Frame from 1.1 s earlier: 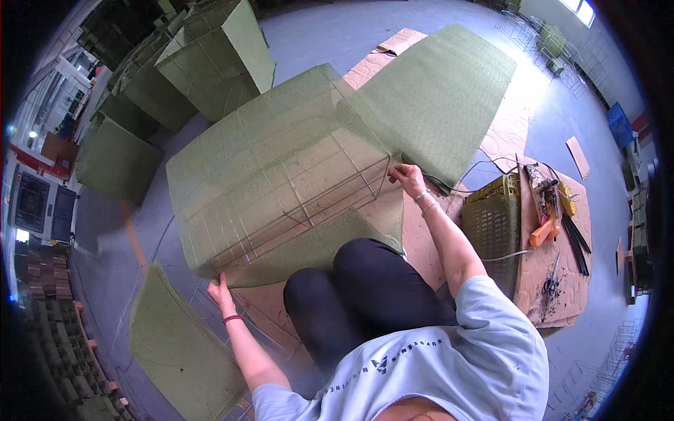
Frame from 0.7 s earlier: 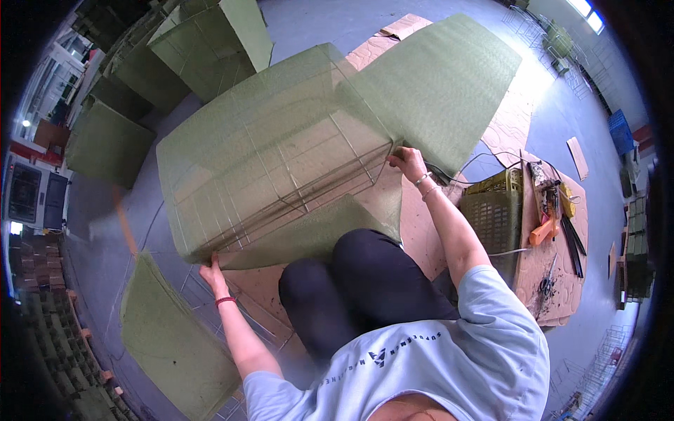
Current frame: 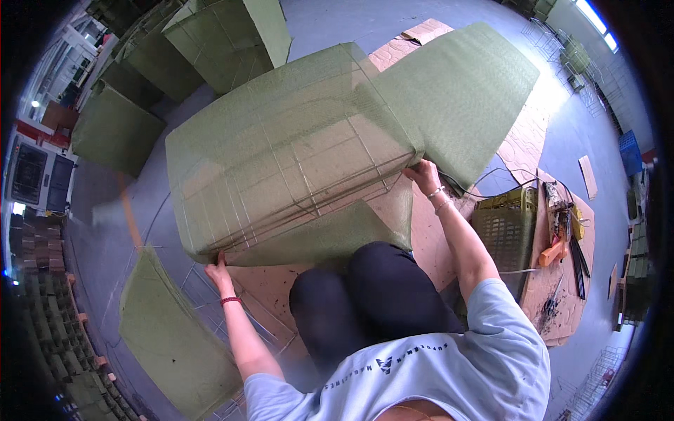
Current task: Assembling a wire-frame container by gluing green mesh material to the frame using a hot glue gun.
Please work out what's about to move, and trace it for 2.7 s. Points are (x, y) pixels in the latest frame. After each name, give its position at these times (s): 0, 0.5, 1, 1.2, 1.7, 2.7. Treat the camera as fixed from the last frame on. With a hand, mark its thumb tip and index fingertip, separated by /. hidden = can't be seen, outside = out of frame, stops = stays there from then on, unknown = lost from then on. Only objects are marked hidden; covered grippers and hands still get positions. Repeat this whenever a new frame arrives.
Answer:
wire frame covered in green mesh: (293, 158) (294, 155) (282, 139) (279, 134) (282, 154) (299, 160)
left hand: (221, 251)/(221, 262) (222, 250)/(222, 262) (188, 213)/(188, 231) (185, 205)/(187, 221) (143, 164)/(144, 164) (201, 212)/(196, 211)
right hand: (403, 169)/(408, 166) (403, 174)/(410, 175) (390, 118)/(397, 127) (388, 107)/(395, 114) (363, 38)/(374, 50) (435, 186)/(426, 199)

